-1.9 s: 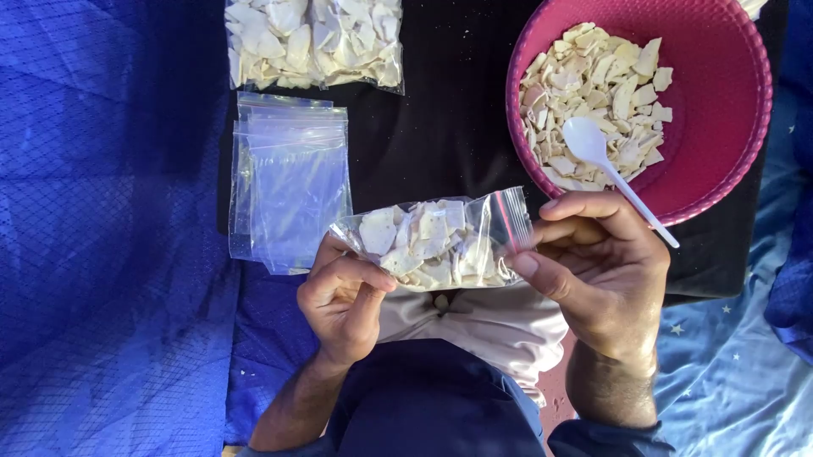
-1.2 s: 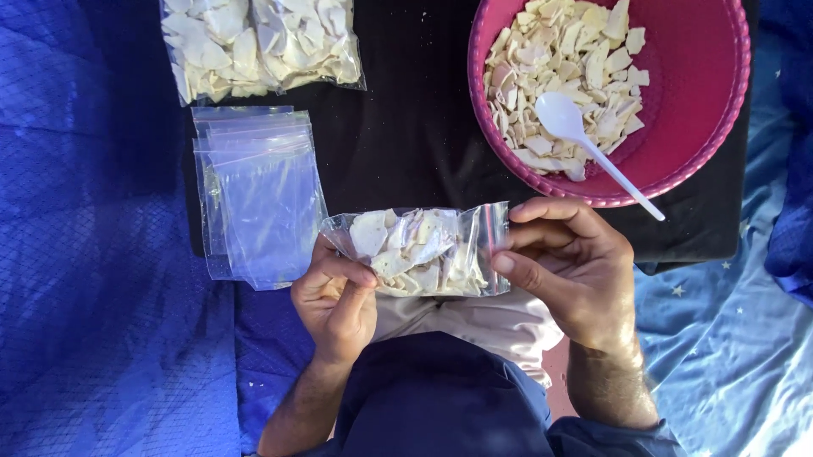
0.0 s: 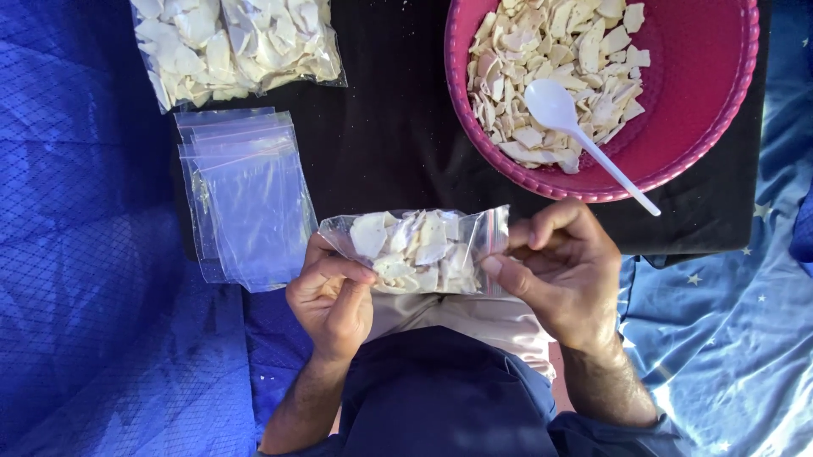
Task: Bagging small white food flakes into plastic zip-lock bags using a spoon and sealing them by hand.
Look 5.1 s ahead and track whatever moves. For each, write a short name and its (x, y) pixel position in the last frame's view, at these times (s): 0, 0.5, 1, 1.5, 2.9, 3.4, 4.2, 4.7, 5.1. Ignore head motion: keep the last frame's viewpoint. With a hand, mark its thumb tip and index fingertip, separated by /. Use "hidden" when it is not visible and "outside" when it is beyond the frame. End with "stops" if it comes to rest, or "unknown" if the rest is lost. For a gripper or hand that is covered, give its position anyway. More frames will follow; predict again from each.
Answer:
small zip bag filled with white flakes: (415, 251) (414, 249) (419, 248) (404, 237) (423, 210) (421, 215) stops
left hand: (372, 274)/(371, 283) (369, 260)/(369, 273) (375, 256)/(373, 269) (357, 244)/(357, 258) (377, 234)/(387, 229) (370, 232)/(381, 229) stops
right hand: (497, 271)/(541, 244) (471, 278)/(475, 270) (471, 278)/(481, 277) (458, 281)/(464, 272) (492, 222)/(504, 202) (487, 231)/(483, 223) (487, 232)/(482, 237) (484, 226)/(482, 214) (477, 215)/(475, 208)

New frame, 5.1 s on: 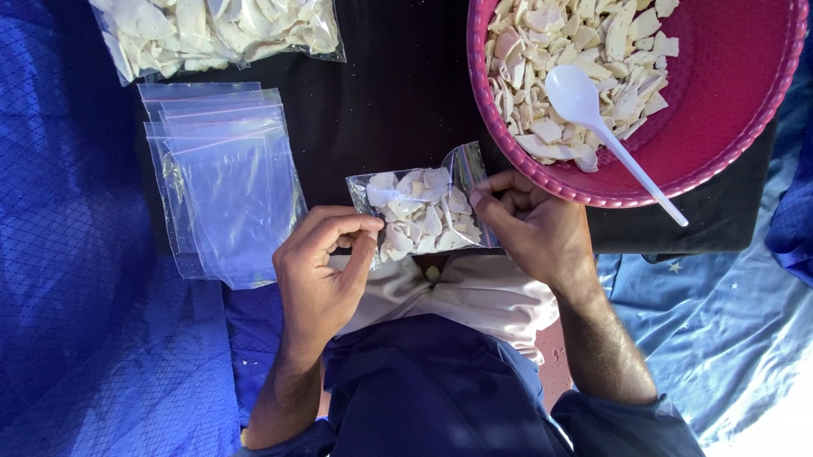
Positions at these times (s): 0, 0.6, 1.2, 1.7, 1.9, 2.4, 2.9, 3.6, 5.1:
small zip bag filled with white flakes: (422, 207) (423, 216) (424, 218) (423, 219) (420, 222) (246, 167) outside outside outside
left hand: (366, 228)/(379, 223) (366, 231)/(379, 226) (366, 229)/(379, 224) (366, 231)/(379, 226) (365, 234)/(377, 228) (234, 216)/(210, 207) (124, 36)/(70, 9) (172, 82)/(128, 47) (220, 218)/(136, 176)
right hand: (479, 204)/(475, 196) (482, 221)/(478, 219) (486, 234)/(482, 235) (492, 250)/(486, 247) (483, 250)/(482, 250) (340, 118)/(331, 119) outside outside (231, 111)/(238, 111)

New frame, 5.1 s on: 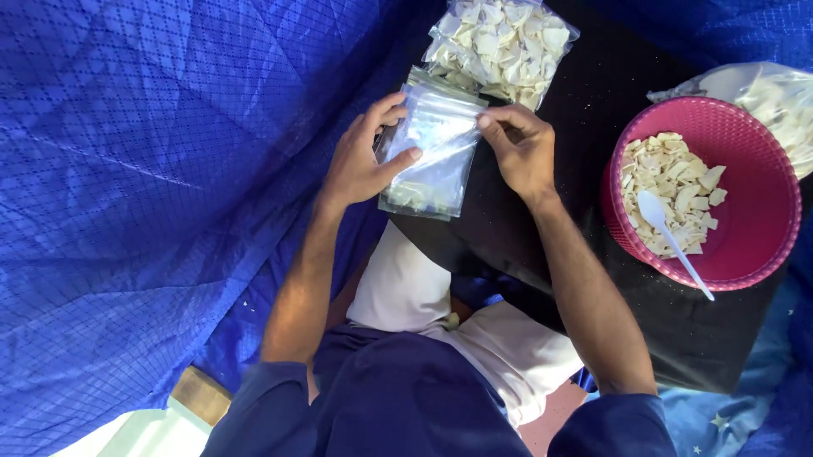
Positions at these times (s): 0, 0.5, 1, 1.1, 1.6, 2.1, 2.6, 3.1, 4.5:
empty clear zip bag: (436, 142) (458, 131) (496, 117) (500, 112) (516, 114) (434, 132) (433, 134) hidden hidden
empty clear zip bag: hidden hidden (430, 132) (430, 132) (432, 119) (388, 73) (452, 59) (527, 100) (507, 234)
left hand: (420, 156)/(401, 102) (423, 161)/(410, 163) (420, 107)/(431, 69) (425, 110)/(437, 76) (417, 88)/(416, 75) (391, 30)/(384, 14) (457, 12)/outside (537, 49)/(530, 38) (482, 143)/(468, 130)
right hand: (479, 117)/(478, 121) (512, 104)/(507, 106) (560, 81)/(544, 88) (564, 77)/(547, 84) (561, 76)/(544, 83) (486, 97)/(490, 95) (472, 172)/(474, 123) (559, 169)/(545, 175) (517, 204)/(509, 196)

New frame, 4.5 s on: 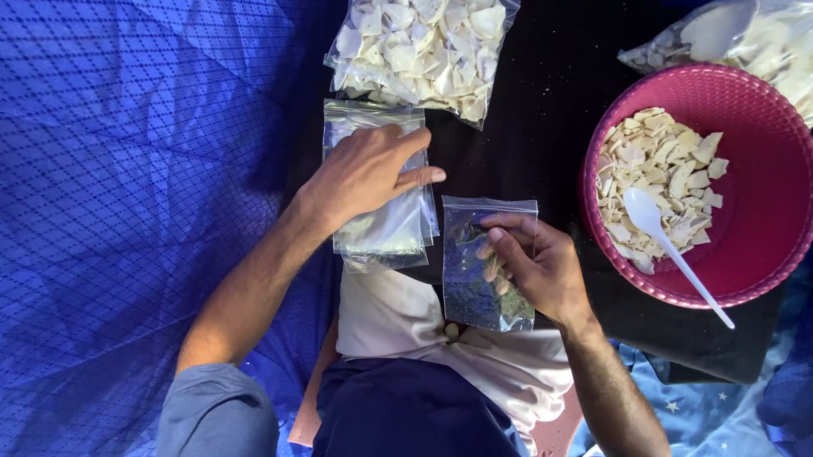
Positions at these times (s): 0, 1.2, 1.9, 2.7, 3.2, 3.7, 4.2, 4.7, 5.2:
stack of empty clear zip bags: (381, 197) (367, 187) (381, 195) (379, 220) (335, 277) (337, 240) (438, 201) (432, 179) (410, 187)
empty clear zip bag: (489, 264) (488, 250) (485, 245) (484, 248) (504, 221) (503, 231) (469, 223) (484, 210) hidden
left hand: (436, 168)/(418, 149) (343, 173)/(347, 155) (367, 167)/(348, 130) (358, 183)/(372, 159) (298, 209)/(321, 186) (321, 185)/(370, 123) (426, 197)/(416, 109) (416, 160)/(366, 74) (397, 192)/(351, 100)
right hand: (492, 233)/(482, 223) (494, 224)/(486, 213) (488, 217)/(477, 208) (491, 221)/(482, 209) (515, 200)/(502, 184) (515, 207)/(505, 182) (480, 202)/(459, 179) (530, 159)/(454, 157) (418, 188)/(436, 146)

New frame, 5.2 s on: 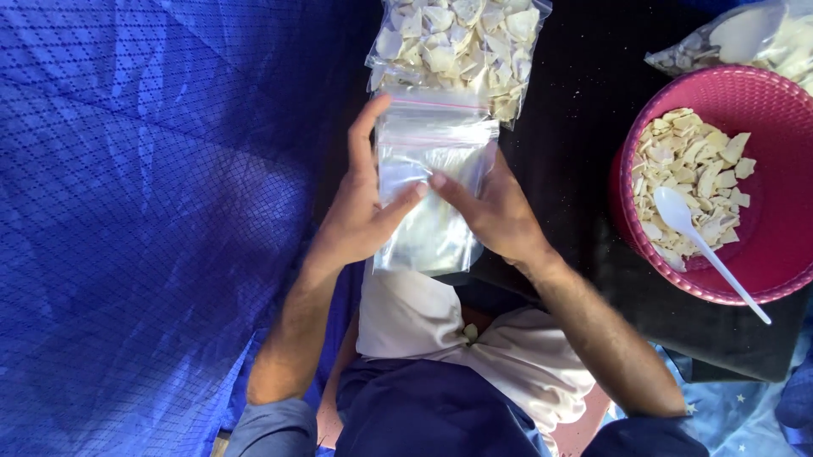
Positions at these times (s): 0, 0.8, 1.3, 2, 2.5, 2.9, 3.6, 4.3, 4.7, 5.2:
stack of empty clear zip bags: (432, 184) (406, 184) (401, 175) (378, 179) stops
small bunch of empty clear zip bags: hidden (499, 205) (492, 210) (506, 203) (547, 259) (493, 259) (395, 305) (371, 305) (360, 309) (365, 305)
left hand: (419, 189)/(377, 100) (391, 198)/(379, 174) (383, 174)/(362, 128) (346, 169)/(333, 141) (339, 198)/(306, 141) (453, 229)/(457, 225) (395, 299)/(396, 282) (349, 296)/(360, 283) (341, 310)/(358, 298) (343, 304)/(357, 292)
right hand: (439, 185)/(455, 145) (537, 187)/(545, 146) (523, 204)/(563, 149) (542, 205)/(587, 149) (598, 233)/(633, 167) (522, 217)/(522, 189) (437, 204)/(443, 173) (380, 225)/(379, 212) (388, 260)/(370, 210) (381, 256)/(374, 213)

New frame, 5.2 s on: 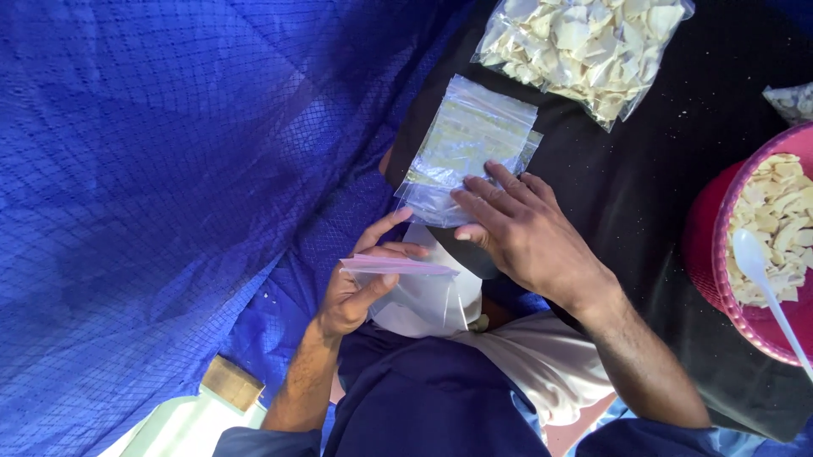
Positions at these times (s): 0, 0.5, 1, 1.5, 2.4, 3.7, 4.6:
stack of empty clear zip bags: (467, 152) (467, 152) (467, 152) (467, 152) (467, 152) (502, 170) (525, 172)
small bunch of empty clear zip bags: (417, 282) (427, 287) (390, 270) (422, 171) (349, 154) (385, 193) (467, 210)
empty clear zip bag: hidden (472, 163) (467, 166) (581, 231) (618, 204) stops
left hand: (395, 274)/(412, 266) (408, 284)/(422, 270) (366, 250)/(387, 222) (406, 148)/(421, 133) (344, 127)/(274, 37) (365, 167)/(371, 149) (522, 232)/(477, 210)
right hand: (452, 239)/(453, 192) (501, 133)/(516, 78) (503, 136)/(509, 125) (649, 242)/(670, 233) (486, 256)/(490, 186) (548, 186)/(545, 187) (543, 195)/(543, 186)

